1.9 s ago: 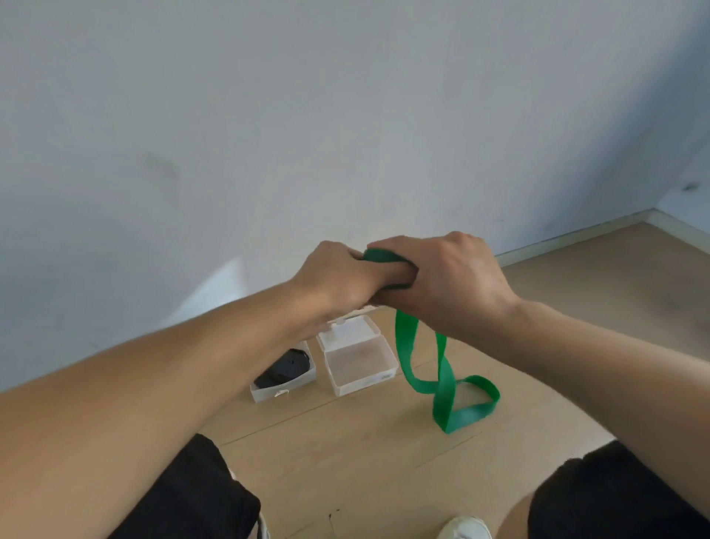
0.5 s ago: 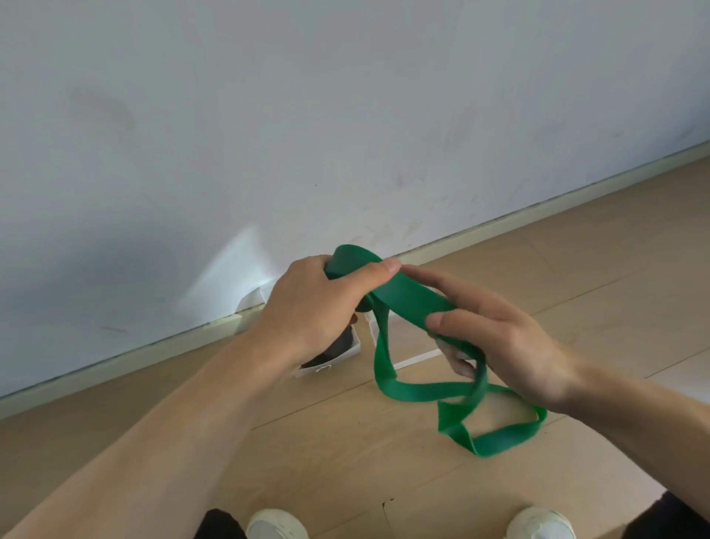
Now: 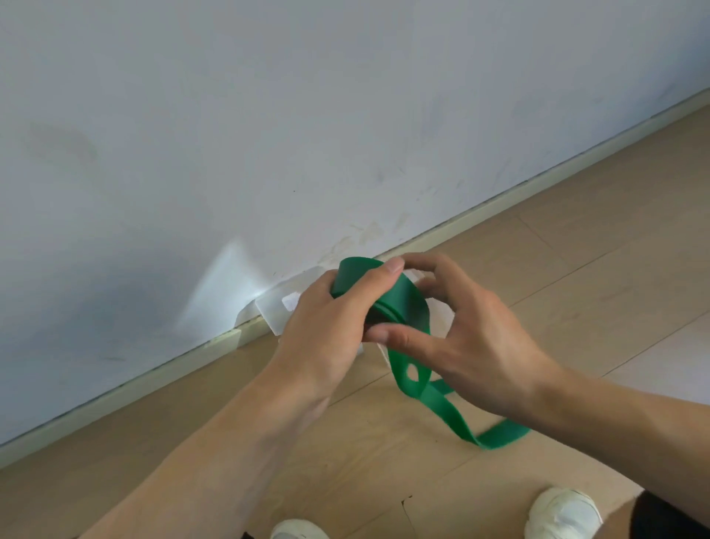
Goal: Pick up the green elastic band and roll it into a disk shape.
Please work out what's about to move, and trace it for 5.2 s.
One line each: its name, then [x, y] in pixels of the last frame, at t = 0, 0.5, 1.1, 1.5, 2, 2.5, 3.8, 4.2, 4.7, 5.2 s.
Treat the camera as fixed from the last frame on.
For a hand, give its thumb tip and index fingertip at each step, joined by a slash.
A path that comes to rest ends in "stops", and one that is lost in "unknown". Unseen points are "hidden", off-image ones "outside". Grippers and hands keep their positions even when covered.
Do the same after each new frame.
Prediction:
green elastic band: [386, 300] [395, 286] [418, 293] [411, 315] [401, 300] [397, 283] [398, 281] [392, 301] [393, 300] [399, 298]
left hand: [404, 261]/[398, 289] [403, 257]/[383, 273] [418, 261]/[409, 285] [451, 327]/[444, 331] [399, 281]/[425, 293] [366, 252]/[419, 284] [381, 237]/[385, 233] [417, 279]/[387, 234] [403, 301]/[377, 270] [407, 296]/[381, 271]
right hand: [374, 335]/[388, 273] [385, 308]/[382, 262] [395, 304]/[385, 266] [393, 339]/[379, 281] [387, 356]/[390, 285] [391, 324]/[408, 312] [398, 317]/[433, 268] [394, 318]/[442, 280] [410, 356]/[456, 313] [419, 313]/[461, 287]

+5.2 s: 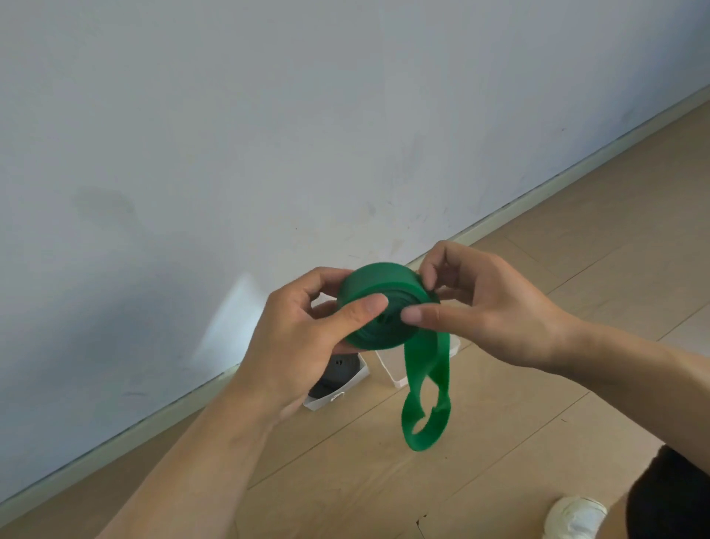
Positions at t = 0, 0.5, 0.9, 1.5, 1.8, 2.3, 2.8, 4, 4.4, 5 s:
green elastic band: [384, 307] [402, 329] [382, 302] [322, 272] [302, 249] [220, 290] [241, 278] [236, 246] [179, 264] [266, 259]
left hand: [388, 303]/[369, 287] [438, 329]/[410, 288] [386, 266]/[373, 260] [299, 234]/[308, 238] [242, 216]/[298, 216] [192, 264]/[204, 279] [215, 249]/[232, 262] [192, 216]/[219, 226] [139, 240]/[166, 251] [239, 223]/[242, 228]
right hand: [400, 318]/[434, 295] [407, 343]/[429, 306] [442, 382]/[420, 304] [411, 354]/[393, 295] [417, 380]/[414, 354] [458, 300]/[444, 295] [464, 309]/[482, 315] [424, 342]/[418, 332] [418, 313]/[426, 345] [488, 405]/[474, 365]

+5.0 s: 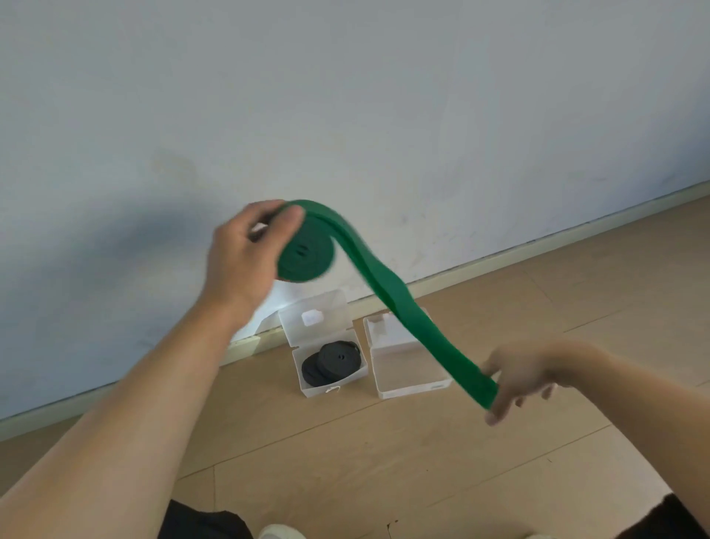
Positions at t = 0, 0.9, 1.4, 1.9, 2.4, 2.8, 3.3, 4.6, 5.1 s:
green elastic band: [308, 242] [394, 281] [407, 294] [414, 281] [418, 332] [422, 304] [426, 278] [427, 333] [393, 289]
left hand: [298, 205]/[298, 210] [388, 242]/[384, 242] [397, 262]/[393, 257] [400, 274]/[395, 257] [448, 359]/[426, 316] [418, 333]/[396, 298] [410, 298]/[408, 274] [440, 302]/[423, 298] [360, 258]/[386, 272]
right hand: [485, 423]/[475, 384] [436, 284]/[427, 236] [422, 310]/[426, 251] [434, 318]/[492, 295] [431, 347]/[449, 335] [438, 330]/[490, 296] [455, 288]/[473, 272] [436, 324]/[470, 306] [422, 298]/[429, 255]

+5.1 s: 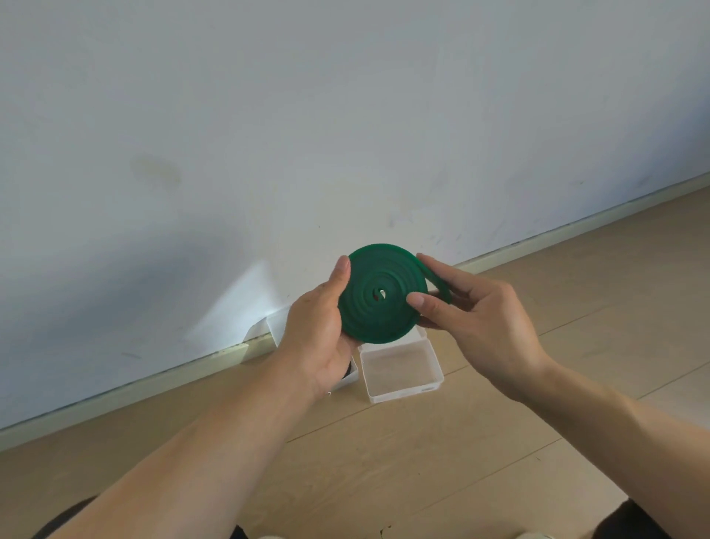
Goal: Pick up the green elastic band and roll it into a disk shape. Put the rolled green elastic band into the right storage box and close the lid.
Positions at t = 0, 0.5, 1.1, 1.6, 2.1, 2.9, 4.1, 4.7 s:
green elastic band: [382, 293] [376, 380] [381, 361] [390, 366] [392, 365] [396, 366] hidden hidden
clear plastic box with white-lined lid: [399, 365] [399, 365] [399, 365] [399, 365] [399, 365] [365, 327] [372, 318] [375, 321]
clear plastic box holding black bands: [316, 350] [316, 350] [316, 350] [316, 350] [316, 350] [316, 350] [314, 347] [302, 359]
left hand: [348, 263]/[374, 277] [408, 362]/[392, 348] [394, 321]/[387, 334] [367, 383]/[367, 395] [372, 392]/[374, 398] [372, 388]/[373, 384] [351, 393]/[348, 390] [307, 413]/[260, 374]
right hand: [410, 301]/[416, 259] [436, 344]/[417, 313] [375, 435]/[379, 306] [385, 391]/[401, 350] [386, 390]/[403, 359] [429, 288]/[415, 307] [395, 306]/[402, 293] [317, 362]/[330, 357]

